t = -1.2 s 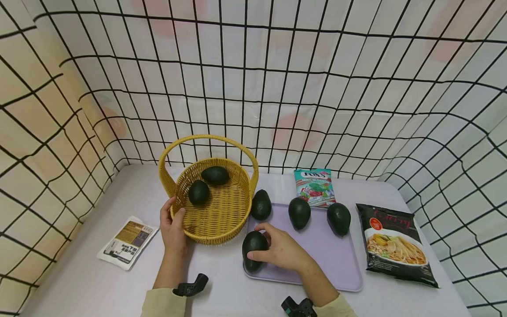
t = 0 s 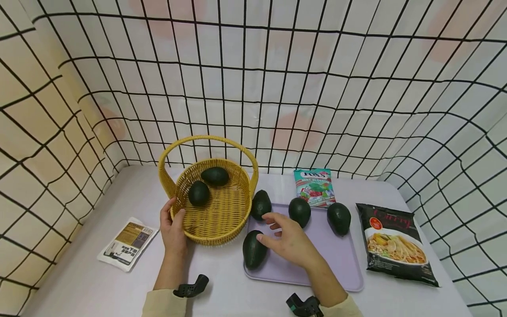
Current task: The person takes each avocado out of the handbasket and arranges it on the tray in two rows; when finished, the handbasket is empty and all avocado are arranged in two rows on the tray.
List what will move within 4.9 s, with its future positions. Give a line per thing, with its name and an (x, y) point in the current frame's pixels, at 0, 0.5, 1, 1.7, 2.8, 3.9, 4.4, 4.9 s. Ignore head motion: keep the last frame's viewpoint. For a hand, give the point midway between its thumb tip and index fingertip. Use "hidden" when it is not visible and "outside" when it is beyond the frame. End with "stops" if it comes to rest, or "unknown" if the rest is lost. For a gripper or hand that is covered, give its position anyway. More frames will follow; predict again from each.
dark green avocado: (199, 194) (199, 194) (199, 194) (199, 193) (198, 195) (199, 187) (199, 183) (209, 185)
right hand: (263, 226) (230, 214) (202, 198) (205, 185) (201, 192) (200, 185) (201, 180) (210, 182)

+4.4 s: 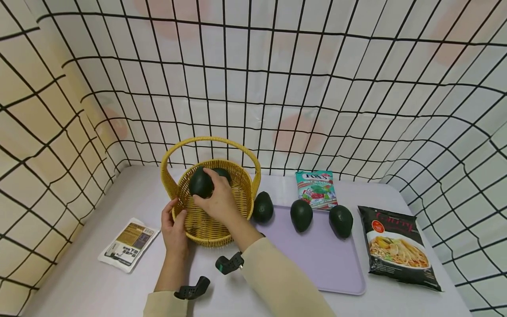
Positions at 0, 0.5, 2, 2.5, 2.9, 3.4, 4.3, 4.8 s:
dark green avocado: (201, 184) (211, 186) (268, 216) (288, 234) (303, 250) (305, 265) stops
right hand: (203, 181) (212, 183) (269, 215) (288, 231) (302, 245) (305, 259) stops

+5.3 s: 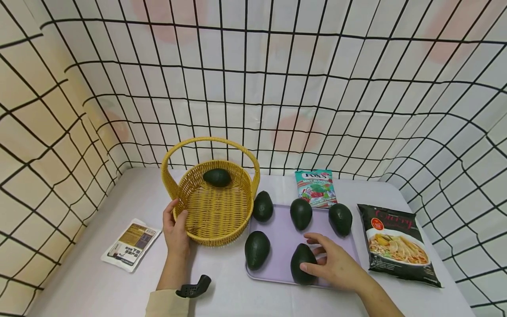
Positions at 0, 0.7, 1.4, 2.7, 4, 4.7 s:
dark green avocado: (217, 178) (217, 178) (217, 178) (215, 178) (209, 185) (210, 180)
right hand: (305, 248) (267, 220) (219, 194) (219, 176) (214, 184) (214, 179)

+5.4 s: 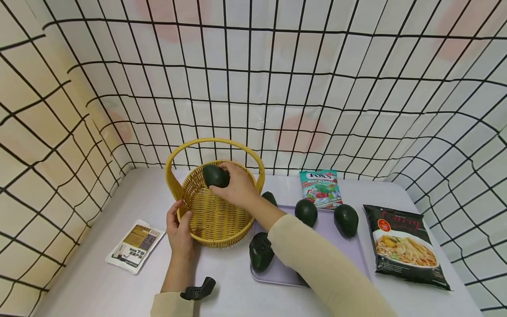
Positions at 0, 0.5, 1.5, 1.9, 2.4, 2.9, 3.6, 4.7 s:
dark green avocado: (215, 176) (226, 192) (272, 213) (301, 216) (325, 229) (344, 244) (358, 268) (361, 270)
right hand: (218, 176) (226, 190) (268, 209) (296, 208) (322, 218) (342, 234) (354, 254) (361, 260)

